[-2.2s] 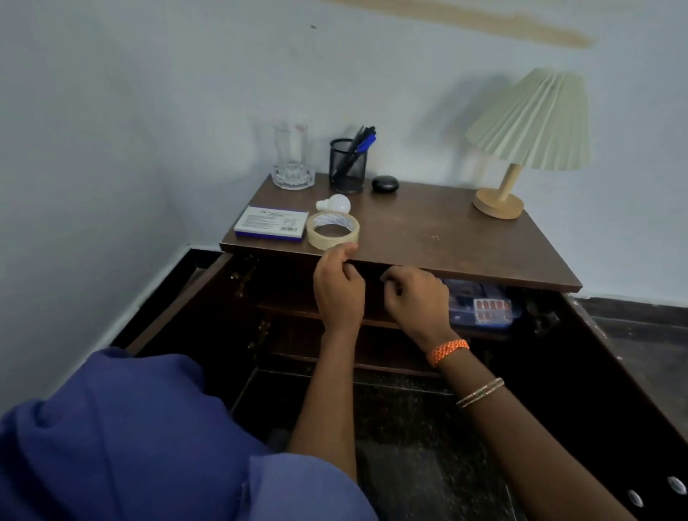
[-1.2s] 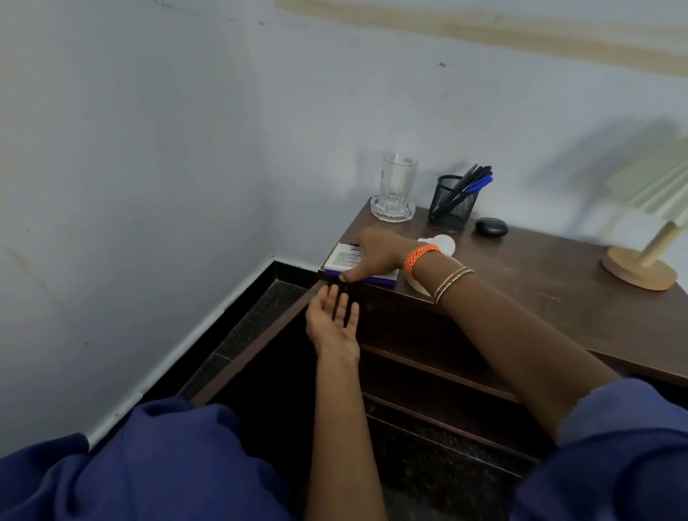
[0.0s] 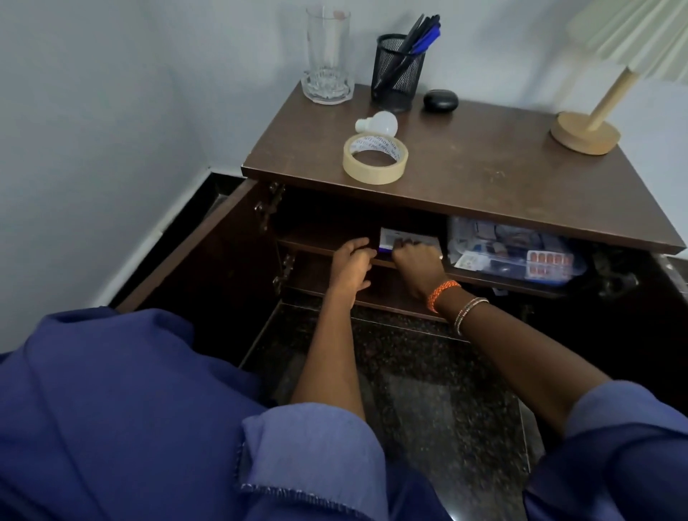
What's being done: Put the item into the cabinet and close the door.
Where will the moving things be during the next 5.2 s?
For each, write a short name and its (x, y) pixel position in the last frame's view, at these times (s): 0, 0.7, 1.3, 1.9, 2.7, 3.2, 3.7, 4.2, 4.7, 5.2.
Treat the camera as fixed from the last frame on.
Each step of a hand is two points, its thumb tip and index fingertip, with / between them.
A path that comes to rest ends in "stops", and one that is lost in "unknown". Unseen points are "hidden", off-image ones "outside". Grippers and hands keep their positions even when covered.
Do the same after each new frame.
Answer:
roll of beige tape: (375, 158) (375, 158) (375, 158) (373, 158) (337, 233) (344, 225) stops
white light bulb: (378, 125) (378, 125) (378, 125) (378, 125) (378, 125) (378, 125) (378, 125) (378, 125) (376, 129) (342, 201)
left hand: (372, 251)/(371, 239) (375, 257)/(377, 245) (329, 188)/(319, 166) (310, 204)/(301, 186) (299, 256)/(306, 252) (317, 252)/(324, 250) (312, 250)/(315, 244) (299, 195)/(307, 182) (299, 189)/(298, 173) (283, 252)/(278, 233)
right hand: (408, 258)/(403, 244) (404, 258)/(399, 238) (374, 166)/(381, 144) (370, 176)/(367, 174) (335, 247)/(337, 245) (335, 240)/(341, 233) (331, 237)/(341, 225) (362, 149)/(350, 140) (365, 142)/(370, 117) (327, 216)/(343, 185)

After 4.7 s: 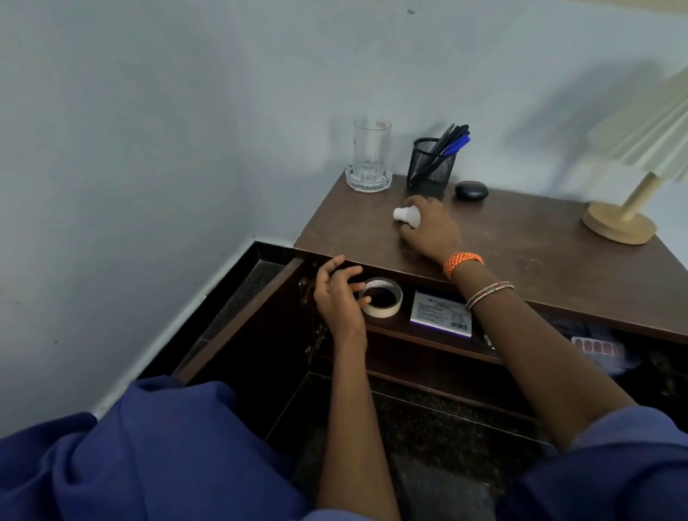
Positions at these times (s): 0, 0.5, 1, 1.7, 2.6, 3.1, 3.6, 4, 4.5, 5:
white light bulb: (413, 216) (385, 286) (340, 289) stops
brown cabinet door with metal handle: outside outside outside outside outside outside outside (615, 449) (574, 395) (568, 393)
left hand: (343, 271)/(342, 256) (322, 326)/(318, 307) (315, 334)/(320, 321) (328, 335)/(333, 327) (407, 298)/(413, 297) outside (685, 491)/(666, 453) (578, 409)/(582, 409) (461, 341)/(459, 319) (377, 316)/(391, 300)
right hand: (403, 227)/(407, 206) (369, 300)/(386, 272) (331, 297)/(353, 278) (331, 297)/(349, 273) (483, 354)/(486, 335) outside outside (580, 410)/(567, 422) (492, 345)/(486, 355) (380, 376)/(420, 378)

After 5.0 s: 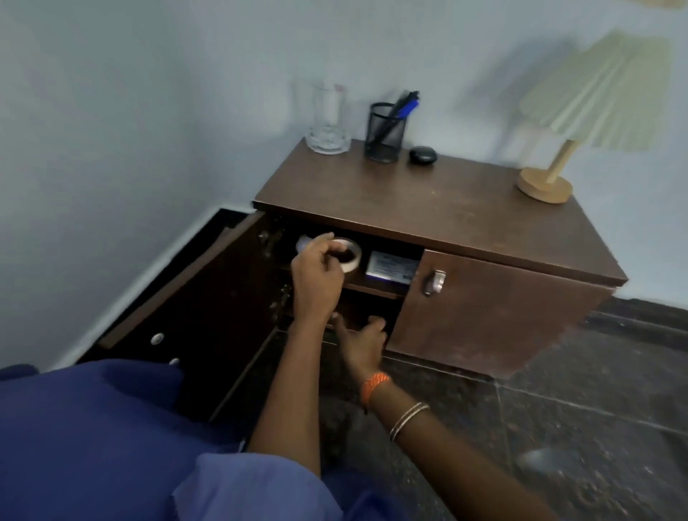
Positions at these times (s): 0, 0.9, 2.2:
brown cabinet door with metal handle: (204, 317) (260, 344) (328, 275)
left hand: (327, 258)/(340, 245) (240, 358)/(247, 363) (396, 269)/(390, 267)
right hand: (333, 315)/(370, 319) (240, 310)/(253, 292) (430, 281)/(434, 284)

